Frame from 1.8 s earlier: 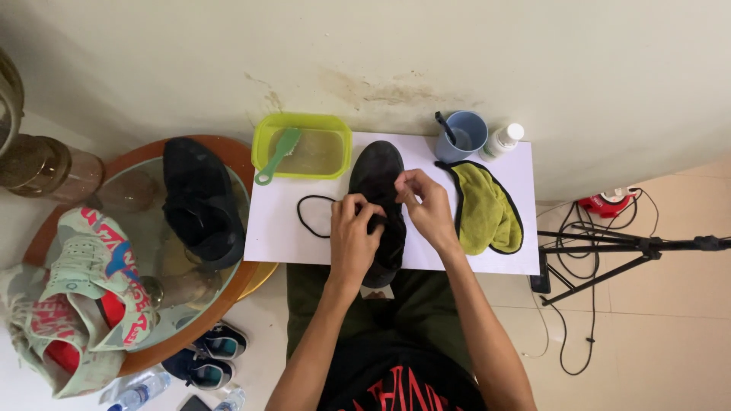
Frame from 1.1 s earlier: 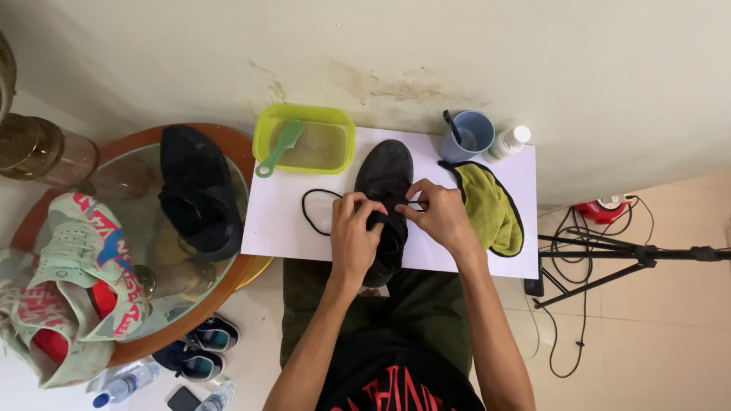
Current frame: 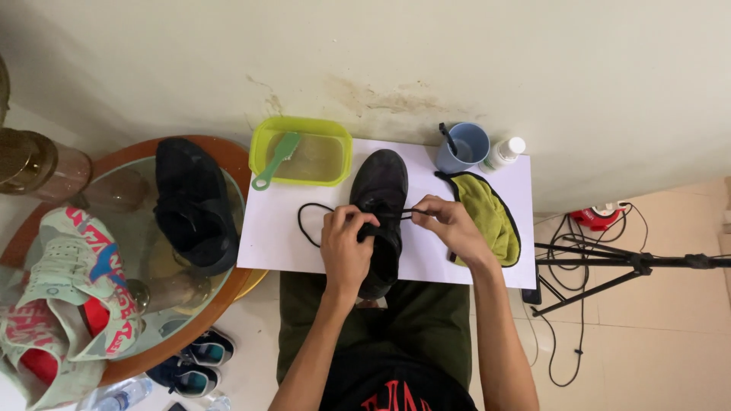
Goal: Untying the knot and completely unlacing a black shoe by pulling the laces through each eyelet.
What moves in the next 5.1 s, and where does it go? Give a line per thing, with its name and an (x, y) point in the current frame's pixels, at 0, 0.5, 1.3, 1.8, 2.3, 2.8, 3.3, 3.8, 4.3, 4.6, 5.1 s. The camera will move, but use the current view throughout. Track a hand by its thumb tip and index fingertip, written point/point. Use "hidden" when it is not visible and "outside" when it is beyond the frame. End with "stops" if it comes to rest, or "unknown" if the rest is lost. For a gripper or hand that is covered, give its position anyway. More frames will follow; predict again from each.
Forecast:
black shoelace: (400, 212) (406, 205) (414, 216) (407, 213) (385, 207) (384, 209) (383, 204) (379, 209) (387, 203) (378, 203) (389, 202)
left hand: (368, 232)/(371, 230) (372, 229)/(374, 229) (373, 231)/(375, 230) (385, 239)/(381, 201) (386, 241)/(375, 216) (377, 241)/(369, 213) (360, 240)/(363, 209) stops
right hand: (411, 219)/(409, 219) (414, 204)/(413, 204) (441, 201)/(442, 208) (429, 236)/(422, 177) (401, 213)/(382, 215) (384, 217)/(380, 207) (385, 203)/(385, 195) (376, 215)/(376, 208) (399, 186)/(393, 185) (372, 209)/(374, 196) (397, 184)/(392, 186)

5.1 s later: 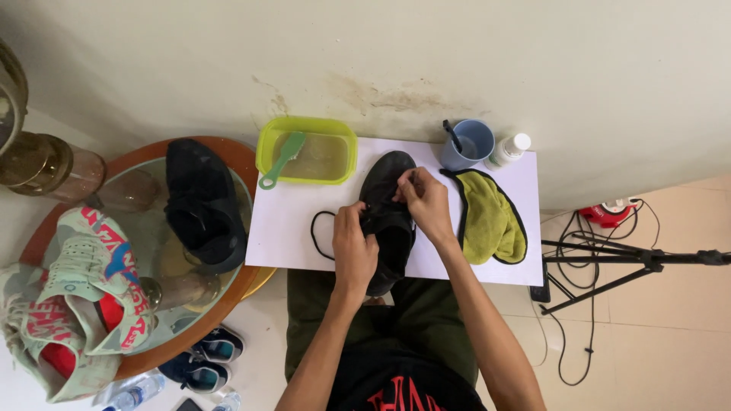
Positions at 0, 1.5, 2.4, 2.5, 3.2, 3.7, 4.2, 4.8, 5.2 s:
right hand: (402, 181)/(398, 183) (375, 207)/(379, 199) (419, 174)/(418, 170) (396, 191)/(389, 186) (389, 201)/(389, 197) (427, 171)/(421, 175) (381, 214)/(377, 207) (402, 199)/(390, 195) (384, 209)/(384, 205)

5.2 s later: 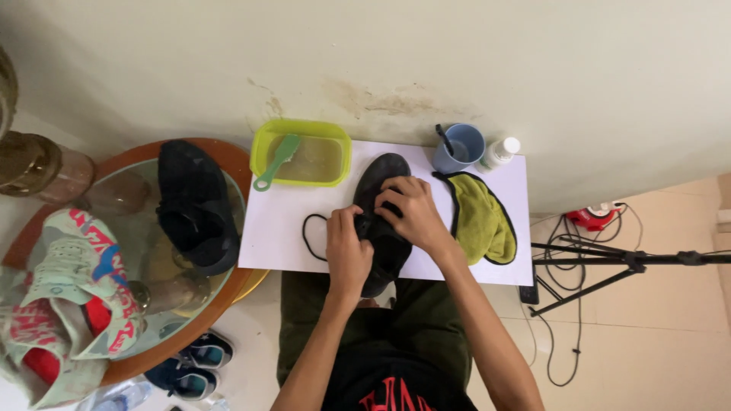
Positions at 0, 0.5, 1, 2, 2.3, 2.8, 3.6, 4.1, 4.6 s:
black shoelace: (384, 207) (396, 199) (410, 217) (397, 211) (386, 205) (399, 214) (399, 210) (400, 210) (395, 202)
left hand: (355, 246)/(360, 216) (353, 245)/(361, 212) (372, 238)/(384, 204) (392, 207)/(390, 209) (378, 184)/(381, 188) (397, 208)/(398, 206) (398, 212)/(401, 184) (401, 217)/(399, 209) (380, 177)/(383, 183)
right hand: (377, 210)/(378, 206) (404, 189)/(395, 180) (428, 212)/(419, 202) (396, 228)/(401, 222) (401, 230)/(412, 226) (402, 222)/(408, 211) (404, 227)/(409, 208) (403, 227)/(410, 210) (406, 228)/(417, 203)

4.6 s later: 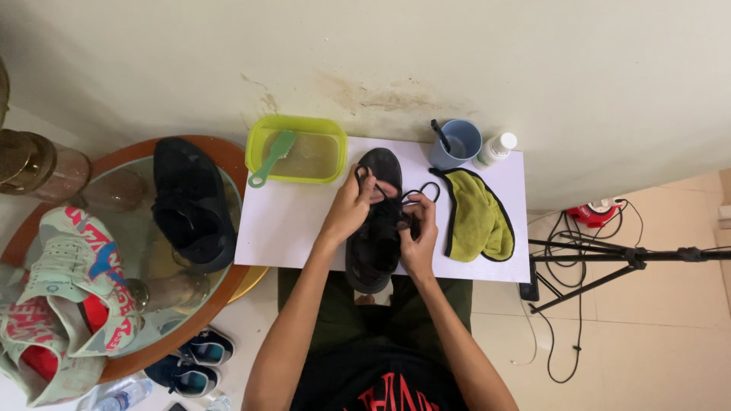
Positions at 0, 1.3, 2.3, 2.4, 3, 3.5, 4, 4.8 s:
left hand: (376, 173)/(379, 179) (363, 181)/(376, 182) (389, 210)/(394, 208) (387, 211)/(394, 208) (363, 184)/(367, 181) (373, 225)/(360, 198) (368, 213)/(364, 196) (366, 208)/(364, 196)
right hand: (403, 224)/(413, 199) (404, 225)/(414, 202) (403, 222)/(415, 200) (404, 222)/(414, 200) (410, 219)/(405, 202) (380, 207)/(375, 196) (385, 190)/(388, 186) (392, 183)/(391, 183)

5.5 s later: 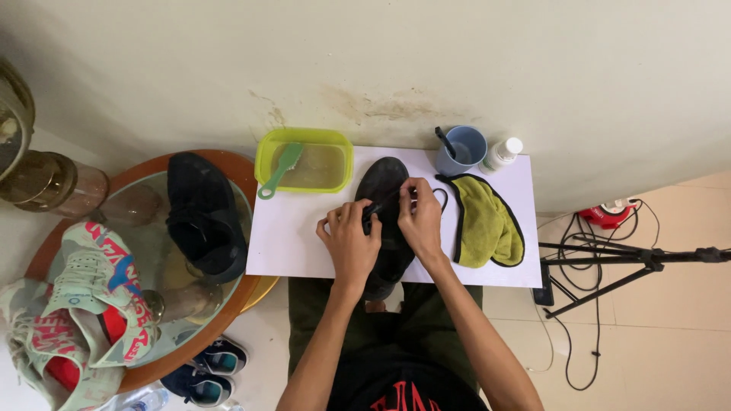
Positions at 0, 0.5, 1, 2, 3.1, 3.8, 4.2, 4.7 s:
black shoelace: (399, 200) (389, 205) (394, 198) (388, 210) (388, 211) (391, 208) (392, 204) (391, 214)
right hand: (406, 191)/(403, 188) (385, 203)/(383, 202) (395, 194)/(384, 196) (383, 207)/(385, 210) (382, 212)/(385, 213) (390, 202)/(399, 225) (396, 193)/(402, 216) (377, 211)/(389, 219)

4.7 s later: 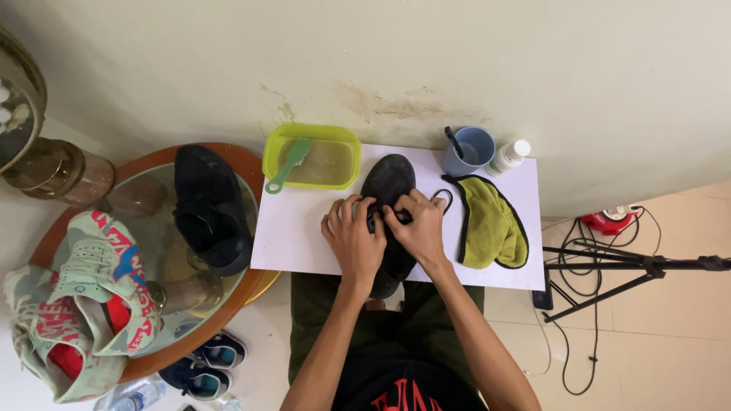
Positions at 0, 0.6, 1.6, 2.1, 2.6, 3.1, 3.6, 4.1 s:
black shoelace: (399, 212) (401, 204) (396, 207) (396, 202) (404, 204) (416, 209) (397, 209) (411, 213)
left hand: (375, 214)/(372, 203) (375, 214)/(373, 203) (377, 215)/(379, 207) (376, 215)/(378, 203) (404, 221)/(390, 190) (400, 219)/(394, 209) (325, 209)/(333, 215) (395, 230)/(383, 221)
right hand: (385, 208)/(396, 217) (403, 191)/(408, 212) (400, 206)/(390, 207) (411, 202)/(392, 196) (416, 205)/(402, 171) (421, 213)/(410, 190) (431, 201)/(420, 195) (415, 206)/(413, 203)

